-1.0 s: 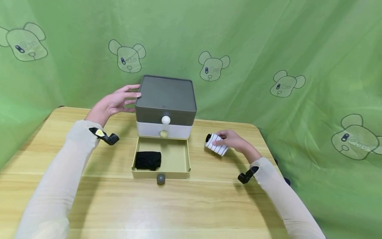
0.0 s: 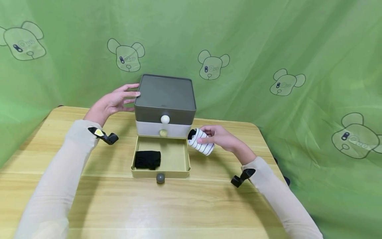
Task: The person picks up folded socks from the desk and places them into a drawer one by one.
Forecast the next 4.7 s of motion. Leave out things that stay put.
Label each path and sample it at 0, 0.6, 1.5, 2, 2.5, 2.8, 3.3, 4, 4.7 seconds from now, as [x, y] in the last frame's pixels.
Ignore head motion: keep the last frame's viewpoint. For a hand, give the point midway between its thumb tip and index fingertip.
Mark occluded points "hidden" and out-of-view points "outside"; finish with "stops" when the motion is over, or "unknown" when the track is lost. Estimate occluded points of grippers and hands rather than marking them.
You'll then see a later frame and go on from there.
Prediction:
folded white striped sock: [201, 142] [187, 140] [175, 153] [174, 157] stops
right hand: [206, 138] [193, 137] [180, 150] [179, 154] [179, 157] [179, 157] [178, 155] stops

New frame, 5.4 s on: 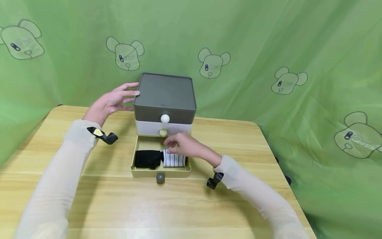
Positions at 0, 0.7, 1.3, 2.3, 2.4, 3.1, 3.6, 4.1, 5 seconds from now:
folded white striped sock: [174, 158] [174, 158] [174, 158] [173, 155] [173, 155] [173, 146] [174, 142] [174, 140] hidden
yellow drawer with gray knob: [162, 162] [162, 162] [162, 162] [161, 159] [161, 158] [161, 151] [161, 148] [162, 145] [162, 141]
right hand: [175, 149] [172, 176] [173, 189] [168, 178] [167, 177] [168, 165] [170, 159] [170, 154] [171, 149]

